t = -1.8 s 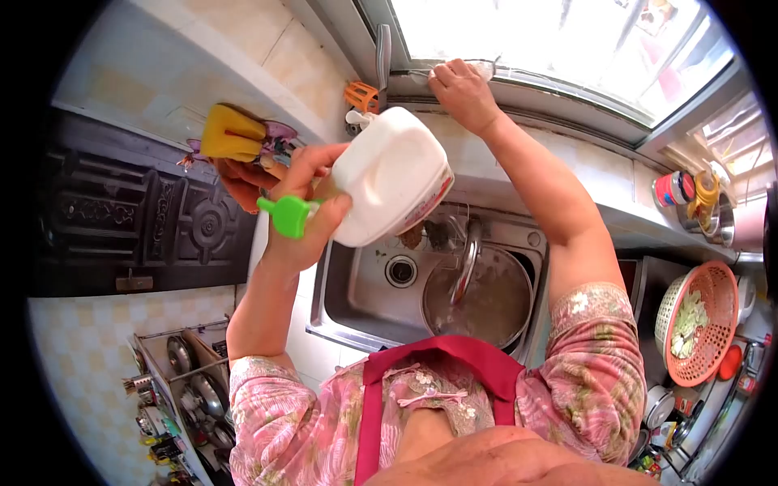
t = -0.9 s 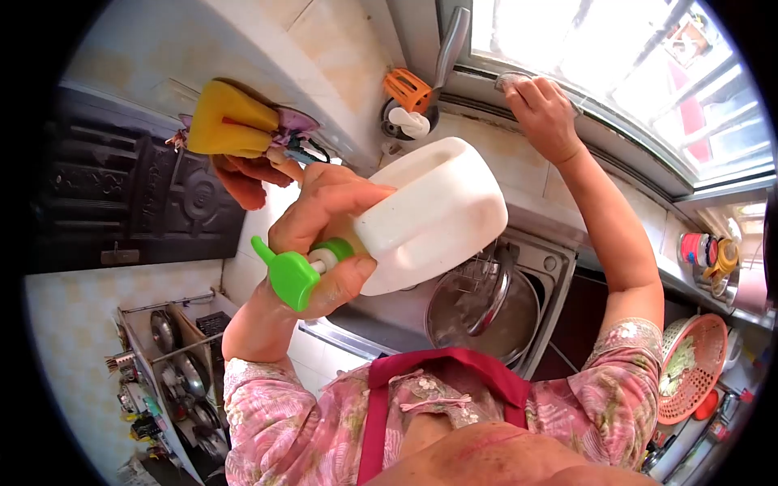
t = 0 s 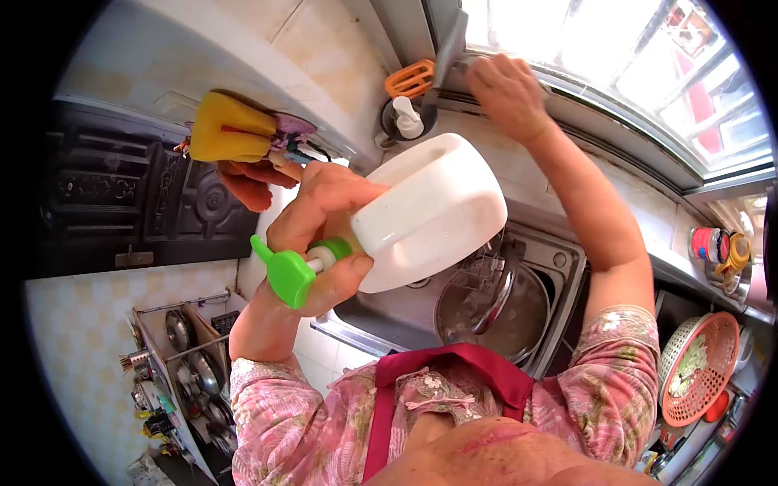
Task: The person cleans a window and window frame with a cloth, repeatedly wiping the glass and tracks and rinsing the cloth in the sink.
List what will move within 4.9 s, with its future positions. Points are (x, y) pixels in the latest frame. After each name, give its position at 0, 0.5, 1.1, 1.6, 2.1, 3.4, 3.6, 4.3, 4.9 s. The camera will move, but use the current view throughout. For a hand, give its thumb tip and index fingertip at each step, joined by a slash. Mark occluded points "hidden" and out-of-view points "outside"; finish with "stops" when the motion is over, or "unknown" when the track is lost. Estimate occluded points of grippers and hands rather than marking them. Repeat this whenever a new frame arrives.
white detergent jug with green pump: (419, 215) (424, 219) (401, 214) (450, 223) (395, 252) (381, 298) stops
gray cleaning cloth: (472, 67) (481, 55) (516, 67) (512, 69) hidden (562, 68) (510, 49) (585, 79) (593, 83)
left hand: (366, 261)/(378, 196) (366, 261)/(380, 198) (344, 253)/(355, 197) (402, 213)/(414, 174) (350, 254)/(356, 222) (347, 338)/(339, 332) (391, 266)/(390, 247) (514, 110)/(530, 65) (516, 108)/(532, 64)
right hand: (482, 88)/(474, 77) (451, 84)/(449, 81) (507, 89)/(504, 82) (513, 88)/(510, 80) (605, 95)/(605, 100) (559, 84)/(553, 74) (504, 75)/(502, 64) (582, 94)/(582, 92) (587, 99)/(584, 89)

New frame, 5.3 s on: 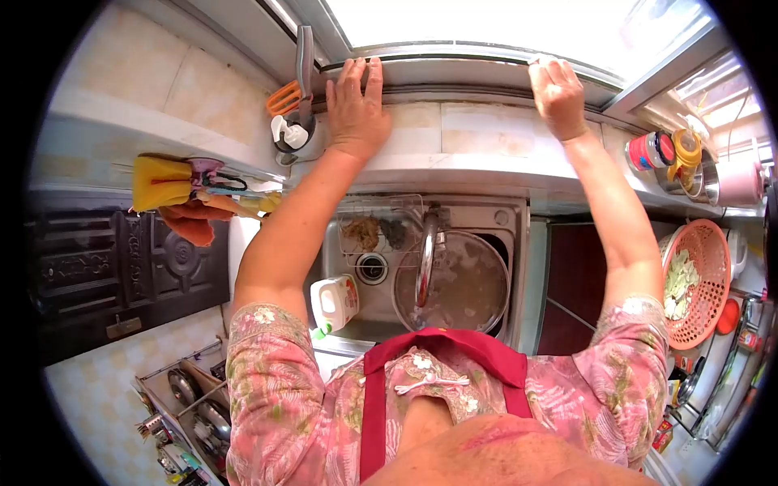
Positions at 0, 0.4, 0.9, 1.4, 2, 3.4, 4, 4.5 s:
gray cleaning cloth: (543, 62) (496, 62) (459, 49) (498, 56) (577, 79) (577, 84) (596, 88) (522, 70)
left hand: (377, 102)/(379, 60) (374, 106)/(378, 60) (375, 108)/(378, 59) (377, 108)/(381, 60) (370, 110)/(365, 62) (391, 116)/(384, 62) stops
right hand: (538, 70)/(532, 67) (496, 70)/(492, 69) (465, 67)/(461, 67) (493, 66)/(493, 58) (571, 88)/(573, 80) (555, 88)/(564, 80) (591, 95)/(593, 84) (517, 83)/(518, 77)

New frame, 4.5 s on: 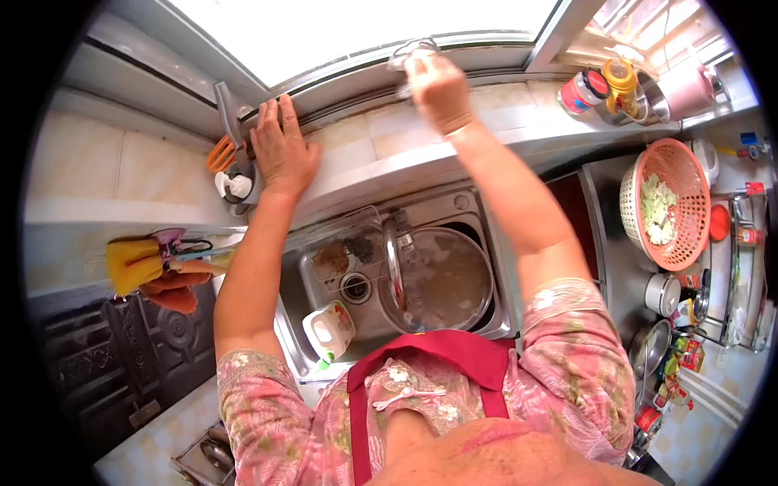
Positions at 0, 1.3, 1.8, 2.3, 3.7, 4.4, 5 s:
white detergent jug with green pump: (328, 330) (328, 330) (328, 330) (328, 330) (328, 330) (317, 329) (326, 308)
gray cleaning cloth: (413, 56) (475, 55) (475, 64) (444, 60) (226, 335) (311, 372) (329, 350)
left hand: (306, 138)/(285, 94) (303, 139)/(285, 97) (302, 139)/(285, 95) (299, 139)/(286, 95) (220, 336)/(226, 328) (307, 368)/(309, 365) (325, 350)/(326, 343)
right hand: (412, 70)/(411, 64) (479, 46)/(477, 36) (476, 53)/(477, 48) (448, 52)/(445, 45) (228, 294)/(231, 286) (322, 361)/(315, 352) (333, 343)/(329, 336)

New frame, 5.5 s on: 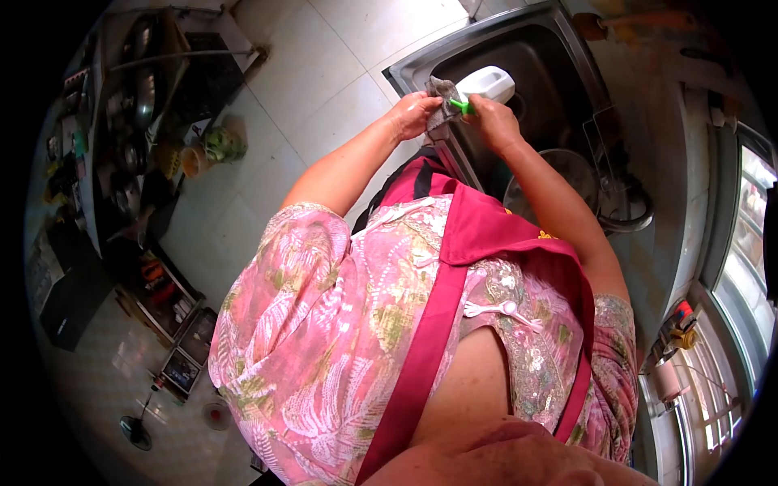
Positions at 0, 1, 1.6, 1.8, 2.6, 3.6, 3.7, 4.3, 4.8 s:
white detergent jug with green pump: (484, 87) (470, 111) stops
gray cleaning cloth: (442, 102) (549, 94) (692, 294) (705, 292) (708, 296) stops
left hand: (441, 98)/(449, 98) (548, 101)/(554, 93) (694, 251)/(705, 239) (707, 221)/(730, 231) (717, 222)/(736, 231) stops
right hand: (468, 115)/(472, 105) (548, 134)/(548, 112) (693, 302)/(692, 301) (707, 294)/(707, 299) (708, 298)/(711, 302) (710, 292)/(711, 295) (703, 306)/(704, 309) (708, 303)/(704, 307) (704, 309)/(699, 299)

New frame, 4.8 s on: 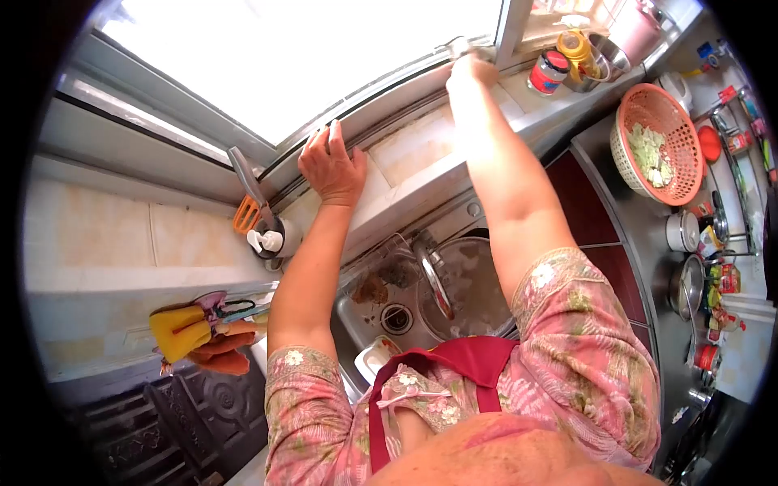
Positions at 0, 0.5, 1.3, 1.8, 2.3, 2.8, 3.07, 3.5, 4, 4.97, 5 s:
gray cleaning cloth: (462, 51) (462, 60) (479, 52) (464, 60) (472, 57) (486, 48) (489, 50) (491, 46) (488, 45) (430, 62) (409, 69)
right hand: (477, 53)/(473, 64) (458, 55)/(462, 70) (481, 49)/(474, 58) (463, 52)/(460, 57) (462, 48)/(461, 50) (474, 49)/(478, 51) (477, 59)/(486, 50) (485, 51)/(488, 50) (469, 51)/(478, 52) (416, 72)/(418, 70) (399, 82)/(401, 80)

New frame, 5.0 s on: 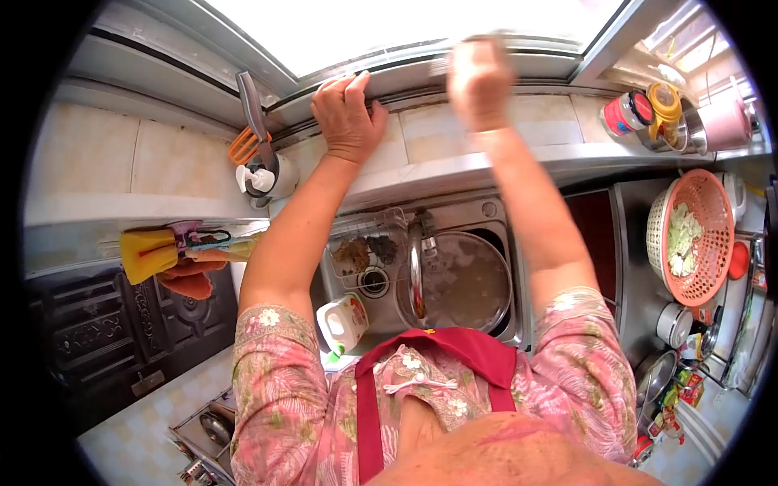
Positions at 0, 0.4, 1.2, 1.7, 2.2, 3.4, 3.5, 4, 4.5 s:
gray cleaning cloth: (474, 46) (494, 54) (411, 64) (457, 65) (280, 88) (523, 65) (458, 66) (433, 77) (525, 81)
left hand: (375, 101)/(367, 76) (366, 123)/(358, 93) (355, 131)/(334, 104) (354, 145)/(324, 117) (334, 158)/(325, 159) (344, 150)/(334, 146) (346, 149)/(335, 146) (353, 149)/(338, 147) (355, 151)/(341, 151)
right hand: (457, 55)/(460, 54) (482, 57)/(485, 50) (406, 73)/(402, 67) (463, 66)/(453, 59) (281, 128)/(272, 124) (510, 65)/(508, 57) (446, 78)/(449, 81) (426, 91)/(432, 99) (518, 92)/(522, 97)

